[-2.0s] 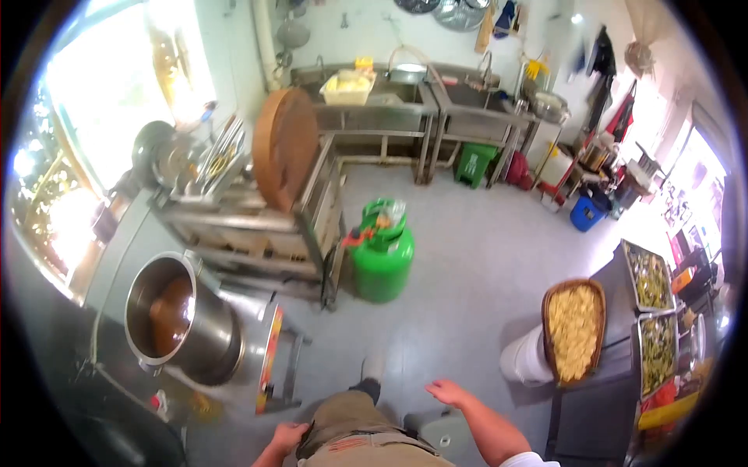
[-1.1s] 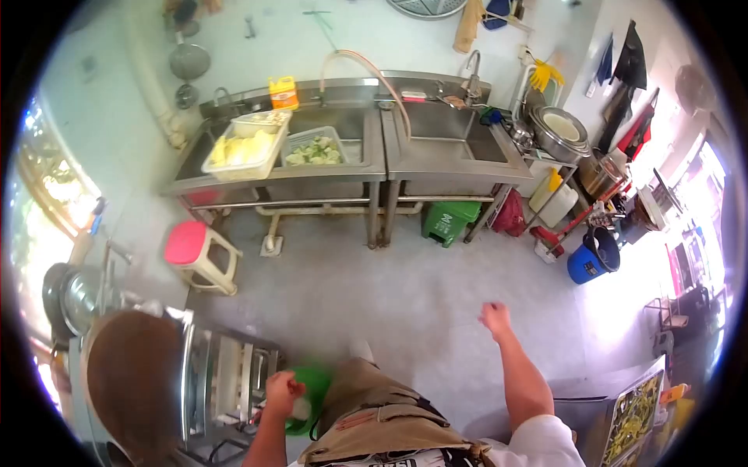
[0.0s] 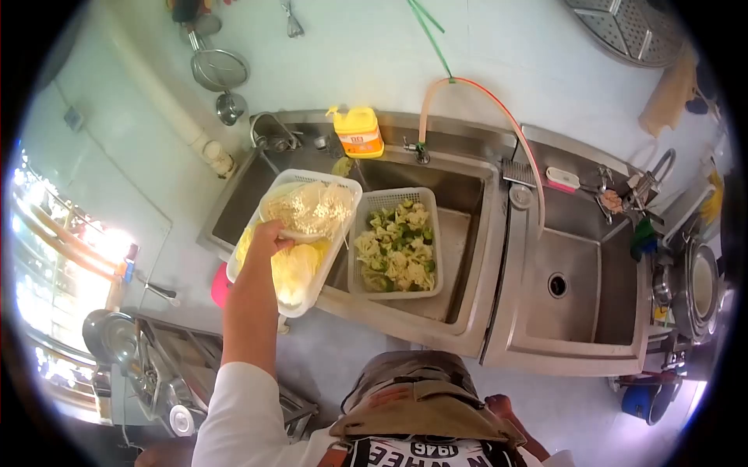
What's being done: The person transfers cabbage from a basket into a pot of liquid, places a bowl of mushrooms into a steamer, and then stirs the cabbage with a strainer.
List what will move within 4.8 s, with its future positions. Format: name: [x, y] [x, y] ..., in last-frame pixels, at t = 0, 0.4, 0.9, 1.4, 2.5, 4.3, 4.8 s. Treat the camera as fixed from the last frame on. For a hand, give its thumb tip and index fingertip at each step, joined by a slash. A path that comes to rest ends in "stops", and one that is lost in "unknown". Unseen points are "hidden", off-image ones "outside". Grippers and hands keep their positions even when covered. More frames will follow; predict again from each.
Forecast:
white bowl of enoki mushrooms: [306, 210] [306, 208] [306, 205] [300, 203] [427, 192] hidden hidden
pile of napa cabbage leaves: [292, 266] [292, 266] [292, 266] [292, 266] [292, 266] [292, 266] [281, 252]
left hand: [284, 229]/[285, 221] [278, 234]/[279, 229] [276, 229]/[278, 228] [272, 233]/[276, 234] [385, 230]/[390, 224] [370, 373]/[373, 374] [248, 286]/[251, 283]
right hand: [483, 406]/[484, 405] [497, 379]/[500, 386] [422, 251]/[418, 262] [330, 181]/[340, 189] [498, 202]/[488, 210] [661, 280]/[657, 284] [326, 245]/[328, 247]

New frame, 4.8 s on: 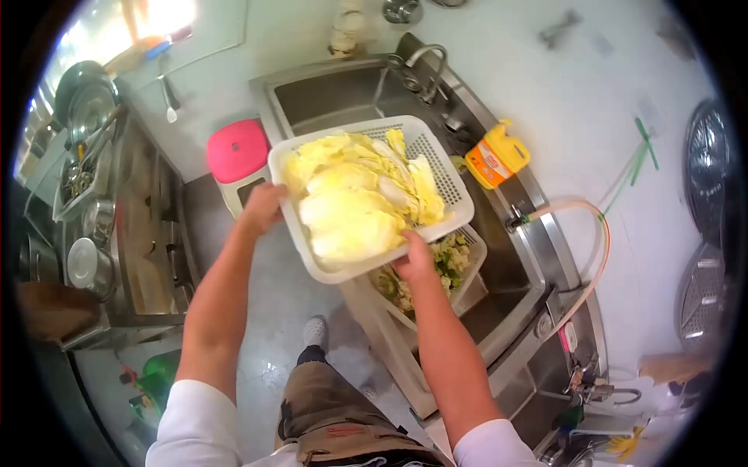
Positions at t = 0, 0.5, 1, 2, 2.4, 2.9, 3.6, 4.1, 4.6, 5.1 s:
white perforated plastic basket: [370, 196] [329, 293] outside hidden hidden hidden hidden hidden hidden hidden
pile of napa cabbage leaves: [356, 196] [321, 312] outside hidden hidden hidden hidden hidden hidden hidden
left hand: [286, 193]/[288, 190] [245, 420]/[250, 413] outside unknown
right hand: [406, 234]/[399, 233] [411, 324]/[391, 307] outside/[201, 460] unknown

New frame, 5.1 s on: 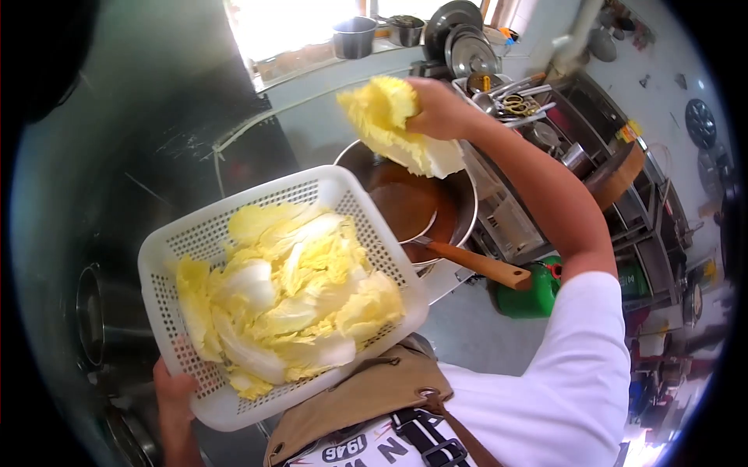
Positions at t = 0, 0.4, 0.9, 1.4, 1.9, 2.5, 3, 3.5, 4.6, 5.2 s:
white perforated plastic basket: [283, 297] [282, 292] [248, 310] [250, 310] [226, 316] [212, 319] [228, 315] [233, 315] [245, 300] [220, 300]
pile of napa cabbage leaves: [286, 298] [286, 290] [252, 310] [258, 305] [231, 318] [220, 324] [232, 318] [225, 324] [246, 297] [228, 312]
handful of cabbage leaves: [395, 126] [392, 193] [371, 209] [371, 209] [371, 209] [371, 209] [371, 209] hidden hidden hidden
handful of cabbage leaves: hidden hidden hidden hidden hidden [255, 332] [251, 325] [210, 289] [333, 207] [333, 207]
handful of cabbage leaves: hidden hidden hidden hidden hidden hidden hidden hidden [243, 236] [234, 258]
left hand: [191, 383]/[191, 342] [192, 379]/[183, 341] [179, 384]/[176, 347] [183, 385]/[179, 351] [172, 383]/[174, 355] [171, 385]/[171, 359] [172, 383]/[173, 356] [172, 382]/[173, 353] [177, 378]/[174, 345] [166, 370]/[168, 340]
right hand: [404, 130]/[395, 105] [404, 193]/[409, 179] [305, 300]/[243, 242] [354, 286]/[306, 249] [275, 315]/[252, 276] [292, 344]/[258, 299] [285, 325]/[266, 301] [261, 286]/[229, 241] [264, 219]/[259, 192] [258, 300]/[235, 248]

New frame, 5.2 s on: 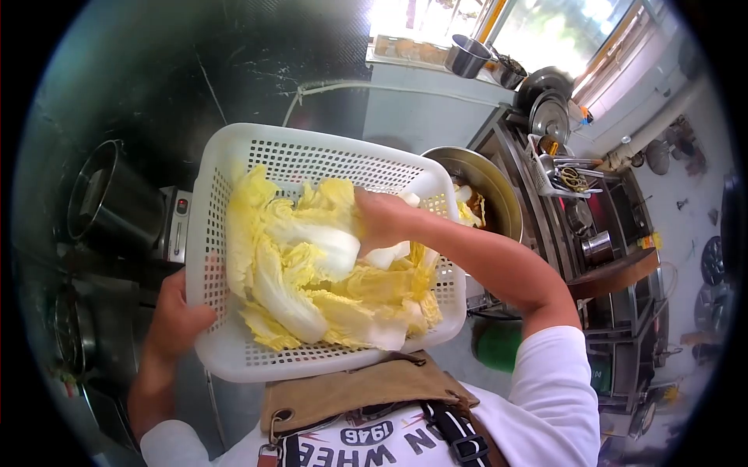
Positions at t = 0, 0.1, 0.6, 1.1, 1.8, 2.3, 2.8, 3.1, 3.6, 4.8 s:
white perforated plastic basket: [325, 252] [326, 257] [333, 262] [330, 253] [319, 244] [313, 239] [337, 253] [336, 259] [313, 250] [317, 253]
pile of napa cabbage leaves: [330, 269] [329, 272] [332, 280] [335, 260] [323, 272] [336, 287] [359, 267] [361, 271] [333, 269] [346, 292]
handful of cabbage leaves: [341, 212] [340, 211] [364, 190] [469, 191] hidden hidden hidden hidden hidden hidden
handful of cabbage leaves: hidden hidden hidden hidden [268, 223] [276, 232] [490, 128] [496, 192] hidden hidden
left hand: [211, 311]/[227, 274] [210, 311]/[226, 276] [210, 306]/[223, 272] [205, 315]/[210, 273] [223, 306]/[234, 271] [219, 298]/[230, 265] [219, 297]/[225, 260] [209, 316]/[216, 272] [213, 312]/[221, 273] [206, 320]/[216, 281]
right hand: [354, 265]/[342, 203] [350, 259]/[345, 204] [404, 221]/[403, 179] [478, 202]/[477, 181] [255, 211]/[282, 195] [261, 211]/[269, 176] [504, 91]/[488, 68] [484, 178]/[489, 150] [377, 283]/[369, 215] [348, 301]/[326, 277]

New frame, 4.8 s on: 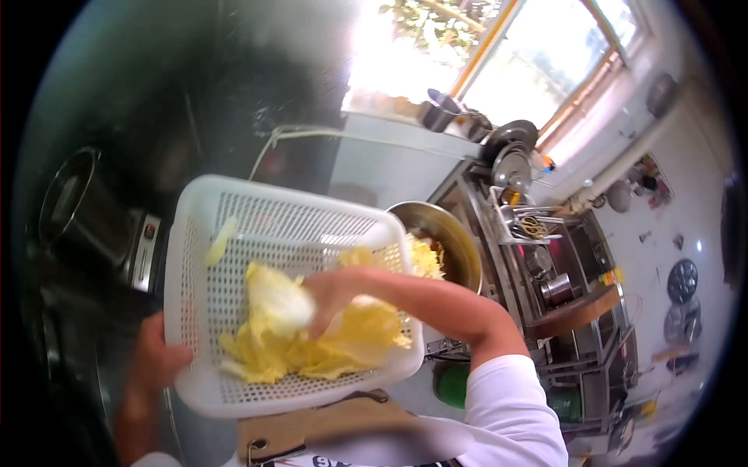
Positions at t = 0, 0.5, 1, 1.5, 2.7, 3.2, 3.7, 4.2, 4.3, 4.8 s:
white perforated plastic basket: [292, 297] [300, 299] [309, 306] [306, 303] [266, 295] [272, 298] [284, 299] [291, 304] [290, 304] [412, 193]
pile of napa cabbage leaves: [318, 333] [324, 336] [325, 316] [327, 305] [291, 315] [313, 340] [320, 350] [330, 319] [327, 319] [394, 230]
handful of cabbage leaves: [284, 304] [284, 289] [434, 191] [433, 254] [422, 263] [422, 263] [422, 263] [422, 263] hidden hidden
handful of cabbage leaves: hidden hidden hidden hidden hidden [264, 349] [288, 300] [452, 235] [439, 261] [453, 275]
left hand: [188, 349]/[198, 314] [188, 348]/[198, 317] [192, 344]/[203, 312] [197, 348]/[200, 309] [183, 357]/[188, 319] [192, 353]/[200, 316] [201, 349]/[208, 318] [183, 354]/[183, 318] [182, 352]/[181, 314] [329, 153]/[351, 124]
right hand: [318, 340]/[297, 318] [324, 325]/[319, 304] [445, 208]/[430, 176] [436, 259]/[437, 238] [289, 283]/[309, 260] [283, 371]/[261, 325] [292, 306]/[284, 264] [449, 232]/[444, 218] [444, 253]/[445, 241] [477, 271]/[477, 264]

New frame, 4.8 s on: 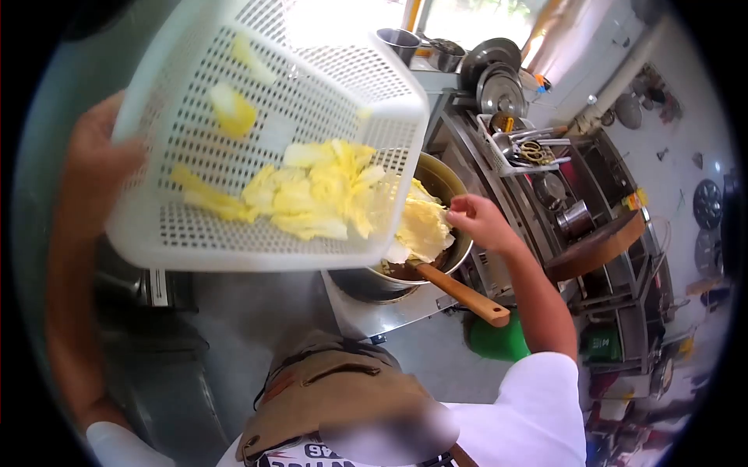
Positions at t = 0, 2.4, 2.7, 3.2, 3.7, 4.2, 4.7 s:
white perforated plastic basket: [269, 146] [620, 259] [639, 361] [651, 330] [689, 315] [665, 322] [679, 320]
pile of napa cabbage leaves: [310, 190] hidden [648, 367] hidden hidden hidden hidden
left hand: [143, 152]/[167, 110] [554, 336]/[545, 306] [633, 362]/[637, 347] [643, 325]/[645, 316] [682, 312]/[683, 314] [664, 314]/[665, 315] [685, 307]/[686, 307]
right hand: [448, 216]/[451, 206] [468, 427]/[459, 428] [516, 438]/[511, 440] [534, 439]/[523, 444] [578, 420]/[571, 424] [628, 406]/[624, 407] [658, 377]/[655, 379]

